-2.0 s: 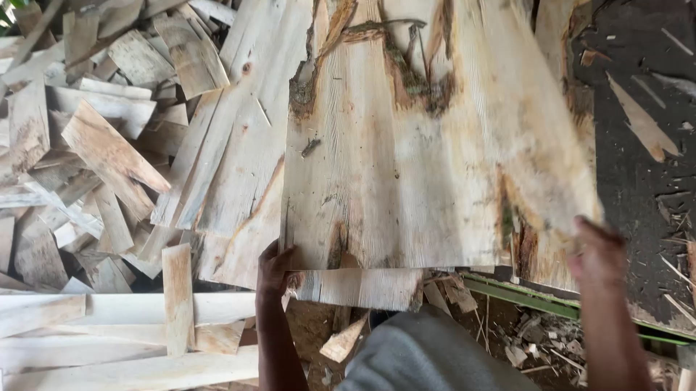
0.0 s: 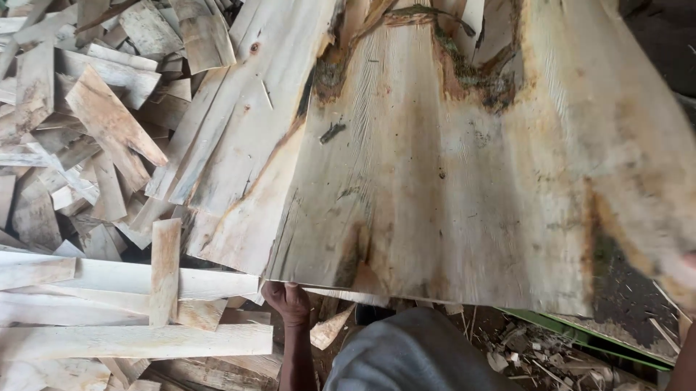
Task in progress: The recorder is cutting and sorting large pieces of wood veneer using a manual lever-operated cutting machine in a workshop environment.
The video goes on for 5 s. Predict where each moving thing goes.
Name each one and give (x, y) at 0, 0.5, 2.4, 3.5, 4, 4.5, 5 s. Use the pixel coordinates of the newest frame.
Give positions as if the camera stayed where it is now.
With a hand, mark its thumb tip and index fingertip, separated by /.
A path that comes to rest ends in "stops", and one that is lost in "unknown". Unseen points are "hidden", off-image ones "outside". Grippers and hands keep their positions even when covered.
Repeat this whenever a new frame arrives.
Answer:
large veneer sheet with bark-edged hole: (468, 179) (433, 195) (414, 135) (539, 148) (482, 174) (495, 157) (484, 153)
long veneer sheet with bark notch: hidden (356, 240) (375, 195) (362, 190) (345, 188) (383, 132) (360, 160)
left hand: (289, 278)/(283, 253) (394, 284)/(356, 240) (321, 204)/(316, 200) (290, 215)/(290, 205) (314, 167)/(317, 163) (361, 145)/(352, 156) (319, 181)/(322, 178)
right hand: (663, 245)/(664, 244) (386, 322)/(402, 250) (500, 244)/(499, 231) (645, 259)/(625, 267) (444, 322)/(436, 277) (351, 308)/(367, 240) (375, 261)/(374, 231)

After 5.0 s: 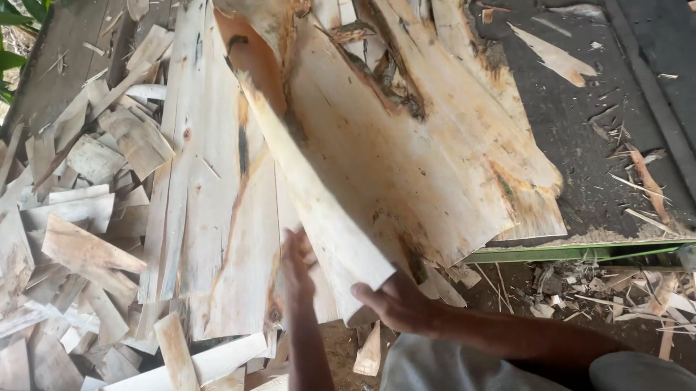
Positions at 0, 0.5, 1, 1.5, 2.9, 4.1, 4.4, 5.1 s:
large veneer sheet with bark-edged hole: (413, 157) (468, 130) (435, 82) (447, 166) (383, 180) (372, 177) stops
long veneer sheet with bark notch: (315, 201) (398, 157) (393, 170) (328, 193) (535, 94) (507, 148) (486, 167) (487, 184)
left hand: (289, 232)/(296, 224) (361, 230)/(400, 225) (327, 251)/(328, 233) (299, 186)/(296, 141) (366, 193)/(338, 184) (361, 199)/(334, 188) (357, 196)/(329, 187) (399, 213)/(388, 200)
right hand: (354, 292)/(347, 262) (493, 240)/(469, 212) (532, 228)/(509, 203) (448, 260)/(437, 272) (593, 197)/(611, 219) (596, 252)/(598, 251) (562, 286)/(553, 279) (546, 325)/(544, 319)

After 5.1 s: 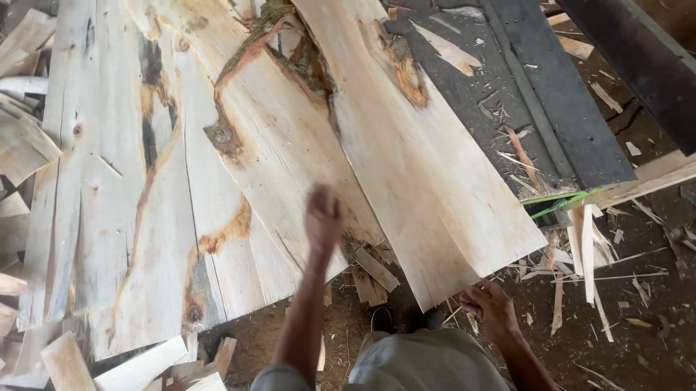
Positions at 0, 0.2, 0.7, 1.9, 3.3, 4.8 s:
long veneer sheet with bark notch: (419, 163) (418, 160) (421, 156) (449, 235) (468, 214) (507, 208)
left hand: (336, 199)/(324, 185) (393, 240)/(375, 225) (397, 231)/(370, 227) (415, 335)/(402, 331) (437, 313)/(436, 312) (537, 216)/(510, 191)
right hand: (473, 288)/(471, 283) (477, 288)/(472, 290) (518, 302)/(520, 280) (470, 162)/(481, 136) (498, 298)/(516, 265) (593, 254)/(599, 244)

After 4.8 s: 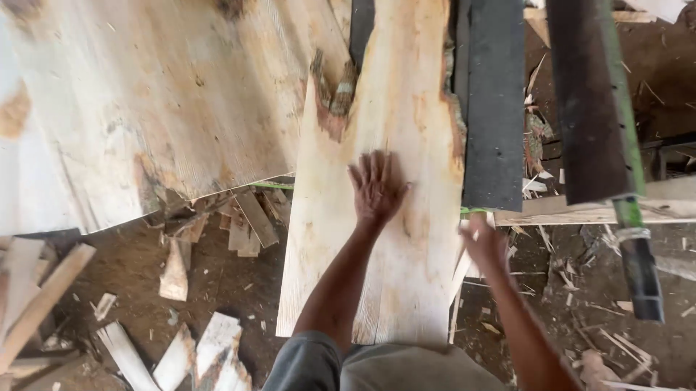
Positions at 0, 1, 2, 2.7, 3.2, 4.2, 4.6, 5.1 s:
long veneer sheet with bark notch: (381, 174) (382, 153) (375, 173) (369, 174) (376, 179) (382, 179) (401, 215) (427, 210)
thin dark bark strip: (452, 98) (452, 110) (407, 153) (407, 153) (407, 153) (427, 165) (470, 217) hidden
left hand: (408, 186)/(387, 154) (409, 184)/(387, 154) (410, 181)/(386, 151) (413, 179)/(390, 149) (417, 179)/(392, 149) (318, 266)/(305, 252) (335, 290)/(330, 263) (391, 320)/(374, 281)
right hand: (460, 230)/(471, 220) (442, 83)/(446, 79) (450, 132)/(464, 109) (456, 133)/(462, 127) (439, 235)/(441, 234) (487, 210)/(487, 206) (468, 264)/(473, 251) (468, 269)/(473, 269)

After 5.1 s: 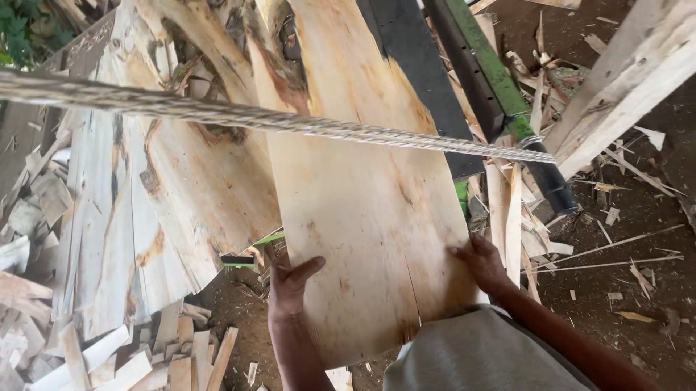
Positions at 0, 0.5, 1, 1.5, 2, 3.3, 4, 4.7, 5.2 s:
long veneer sheet with bark notch: (364, 195) (416, 202) (413, 195) (426, 189) (418, 163) (425, 156) (419, 121) (416, 121) (416, 128)
green cutter lever with blade: (482, 71) (482, 71) (482, 71) (482, 71) (479, 88) (484, 101) (487, 92) (492, 91) (493, 118)
left hand: (321, 258)/(311, 237) (366, 268)/(354, 259) (370, 275)/(358, 258) (384, 264)/(378, 251) (385, 245)/(379, 233) (393, 226)/(388, 217) (385, 178)/(382, 173) (384, 168)/(379, 164) (387, 164)/(379, 165)
right hand: (453, 246)/(460, 246) (493, 256)/(500, 254) (493, 260)/(497, 256) (517, 247)/(521, 242) (511, 231)/(515, 197) (512, 233)/(522, 213) (526, 225)/(540, 202) (536, 220)/(551, 198) (518, 242)/(532, 223)

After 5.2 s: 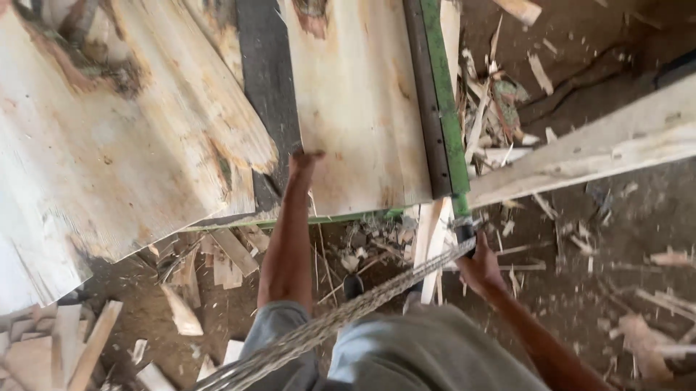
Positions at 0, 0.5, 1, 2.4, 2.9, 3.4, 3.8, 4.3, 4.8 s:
long veneer sheet with bark notch: (357, 109) (357, 93) stops
green cutter lever with blade: (440, 109) (460, 108) (466, 85) stops
narrow pale veneer strip: hidden hidden (449, 125) (418, 122) (448, 50) (372, 5) (190, 152) stops
left hand: (324, 149)/(316, 148) (340, 156)/(315, 138) (388, 148)/(364, 134) (384, 147)/(362, 136) (382, 151)/(358, 141) (384, 150)/(361, 139) (386, 148)/(361, 135) (387, 141)/(362, 127) (388, 141)/(365, 126)
right hand: (455, 249)/(469, 227) (467, 243)/(475, 226) (448, 229)/(445, 222) (426, 174)/(428, 174) (455, 123)/(459, 119) outside (483, 119)/(477, 128) (437, 253)/(454, 252) (439, 245)/(449, 234)

